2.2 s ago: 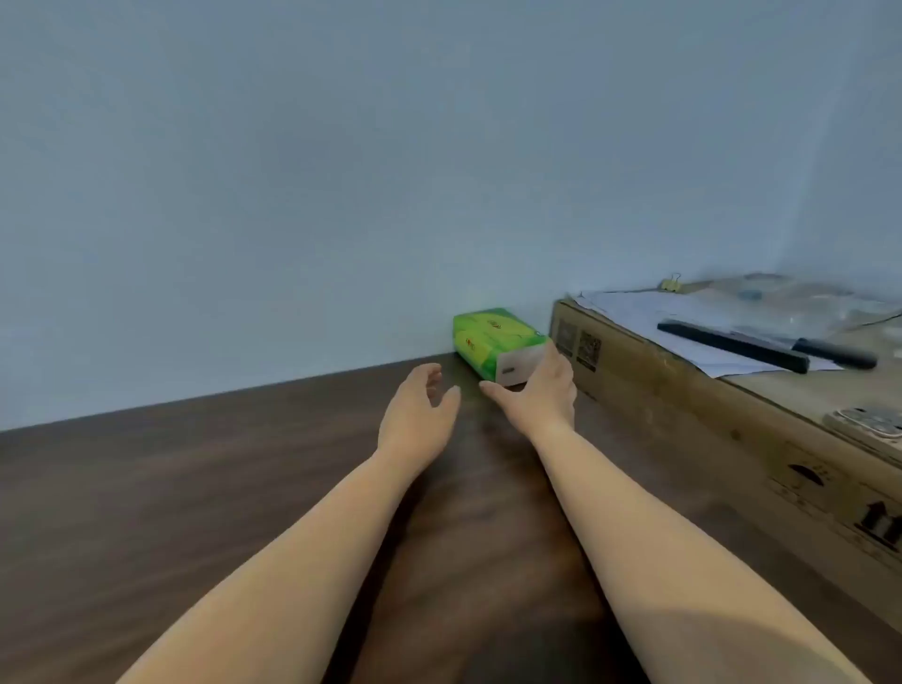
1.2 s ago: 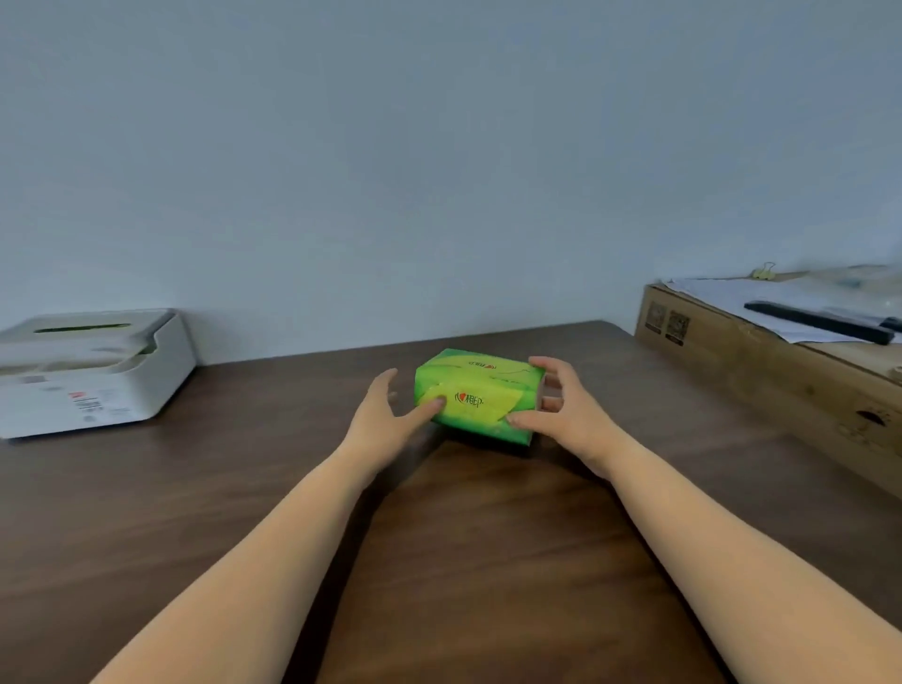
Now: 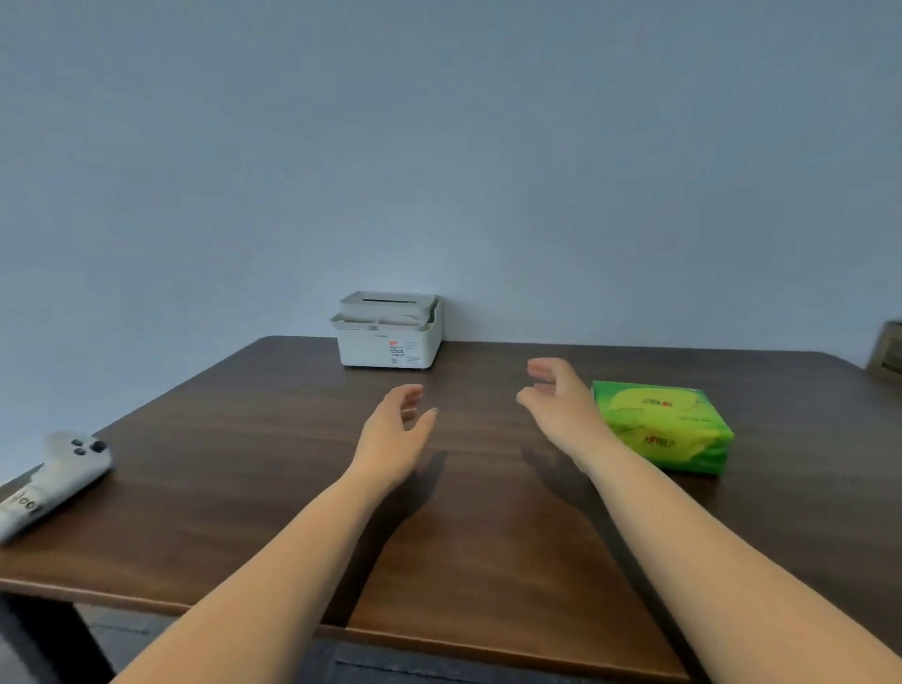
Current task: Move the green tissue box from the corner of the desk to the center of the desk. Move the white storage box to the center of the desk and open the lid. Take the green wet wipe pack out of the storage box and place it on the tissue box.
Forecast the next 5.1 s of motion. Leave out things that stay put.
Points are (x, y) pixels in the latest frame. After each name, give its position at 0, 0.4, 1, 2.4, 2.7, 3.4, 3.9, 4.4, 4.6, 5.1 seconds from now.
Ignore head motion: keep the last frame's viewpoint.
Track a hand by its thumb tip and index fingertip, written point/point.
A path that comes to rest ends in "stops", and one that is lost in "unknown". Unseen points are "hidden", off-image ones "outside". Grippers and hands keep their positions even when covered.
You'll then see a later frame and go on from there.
white storage box: (389, 341) (389, 341) (388, 347) (453, 419) (458, 413) stops
white slotted lid: (386, 307) (386, 307) (387, 307) (451, 361) (453, 358) (376, 321) (303, 385) (321, 408) stops
left hand: (435, 408)/(424, 383) (355, 361)/(327, 339) (354, 350)/(337, 334) (383, 369)/(366, 412) (382, 371)/(371, 398) (306, 364)/(318, 373) (231, 430)/(228, 433) (245, 434)/(247, 440) (263, 414)/(253, 428) (366, 359)/(358, 366)
right hand: (523, 390)/(529, 359) (401, 353)/(432, 332) (419, 338)/(423, 335) (498, 401)/(519, 410) (515, 383)/(525, 405) (492, 352)/(492, 367) (446, 369)/(449, 366) (445, 374)/(448, 366) (452, 371)/(455, 363) (475, 352)/(480, 331)

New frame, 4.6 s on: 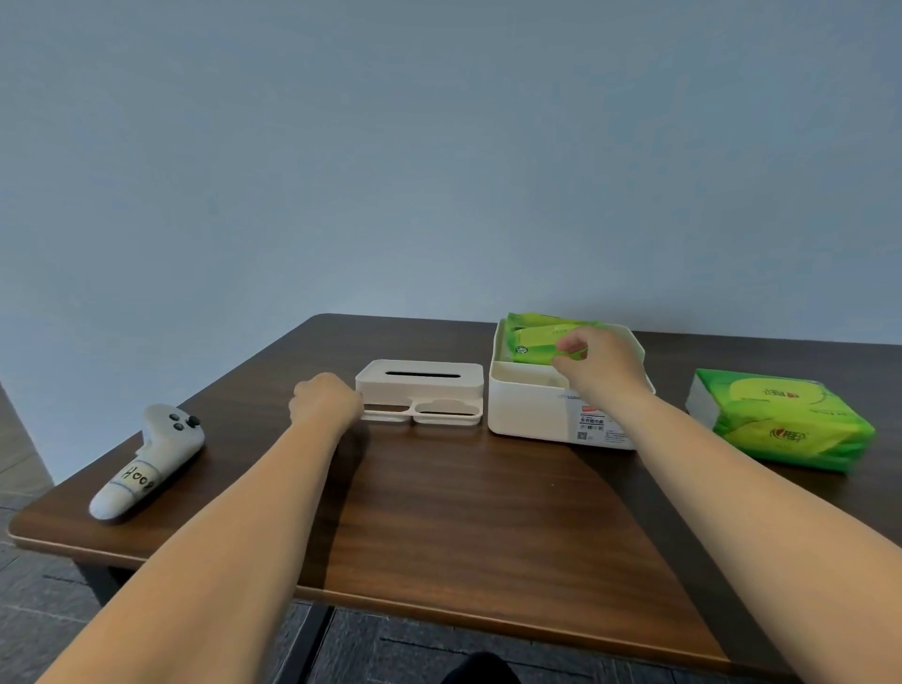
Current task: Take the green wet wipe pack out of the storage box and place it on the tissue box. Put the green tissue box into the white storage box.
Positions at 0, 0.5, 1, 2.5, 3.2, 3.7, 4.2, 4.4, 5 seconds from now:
green tissue box: (779, 417) (779, 417) (779, 417) (750, 418) (750, 353) (589, 312) (568, 335) (561, 341) (561, 354)
green wet wipe pack: (551, 338) (553, 339) (570, 325) (753, 382) stops
left hand: (351, 393)/(339, 406) (461, 339)/(447, 346) (537, 330)/(515, 311) (778, 391)/(741, 385) (737, 367)/(707, 337) (566, 320)/(557, 305) (529, 336)/(523, 327) (526, 341)/(517, 319) (523, 349)/(528, 364)
right hand: (559, 354)/(558, 345) (581, 335)/(581, 312) (604, 321)/(602, 313) (799, 373)/(822, 385) (788, 381)/(794, 365) (606, 331)/(624, 313) (589, 344)/(605, 341) (586, 348)/(603, 324) (604, 354)/(609, 375)

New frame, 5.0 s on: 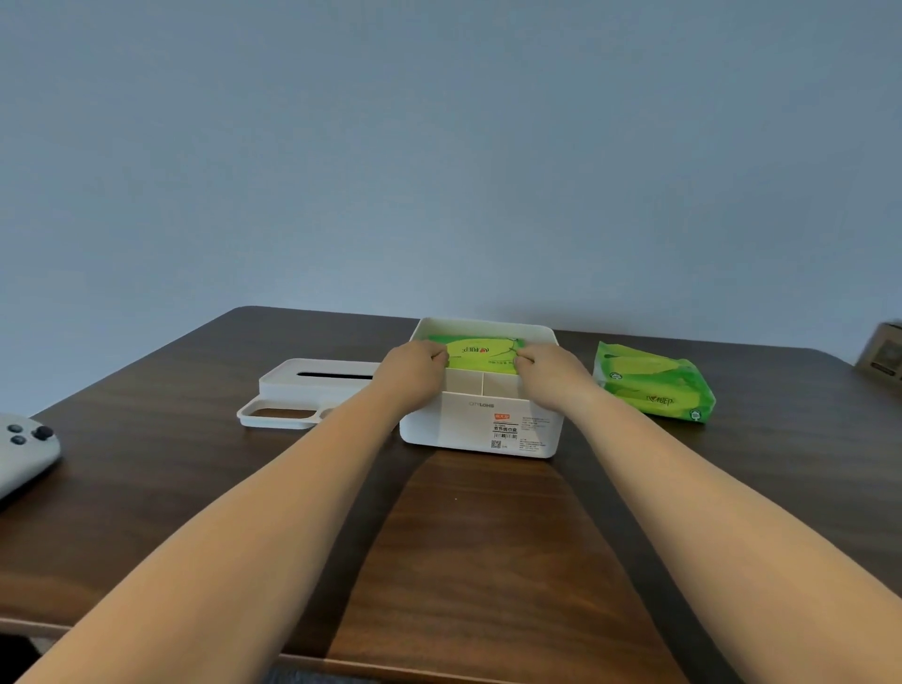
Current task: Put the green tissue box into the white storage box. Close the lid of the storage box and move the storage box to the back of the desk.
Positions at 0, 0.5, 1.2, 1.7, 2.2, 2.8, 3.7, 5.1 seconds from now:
green tissue box: (479, 357) (467, 347) (470, 341) (481, 339) stops
white slotted lid: (313, 389) (313, 389) (325, 388) (393, 306) (485, 331) (485, 340) (490, 345) (486, 354)
left hand: (438, 351)/(446, 366) (406, 339)/(400, 310) (324, 412)/(329, 409) (405, 337)/(408, 334) (502, 361)/(509, 351) (428, 341)/(417, 344) (430, 341)/(427, 346) (450, 317)/(427, 333)
right hand: (524, 357)/(526, 380) (511, 333)/(514, 309) (422, 357)/(420, 344) (470, 293)/(469, 306) (548, 333)/(545, 333) (566, 368)/(578, 378) (557, 356)/(558, 365) (518, 320)/(526, 342)

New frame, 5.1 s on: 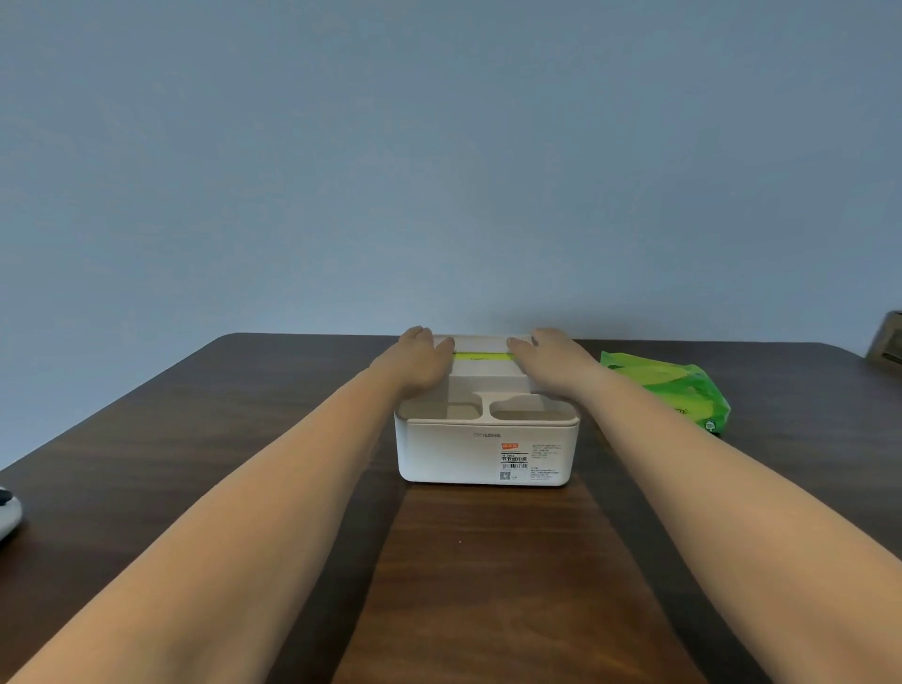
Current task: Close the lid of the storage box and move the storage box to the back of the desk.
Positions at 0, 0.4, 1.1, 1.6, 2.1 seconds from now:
green tissue box: (482, 357) (482, 357) (482, 357) (486, 370) (510, 364)
white storage box: (486, 436) (486, 436) (485, 439) (487, 441) (512, 432)
white slotted lid: (483, 372) (483, 374) (485, 373) (486, 376) (508, 370)
left hand: (442, 338)/(420, 355) (447, 342)/(429, 352) (448, 382)/(416, 361) (465, 405)/(418, 378) (479, 431)/(445, 385)
right hand: (515, 337)/(525, 358) (514, 345)/(530, 351) (541, 389)/(556, 350) (532, 393)/(565, 367) (554, 439)/(562, 409)

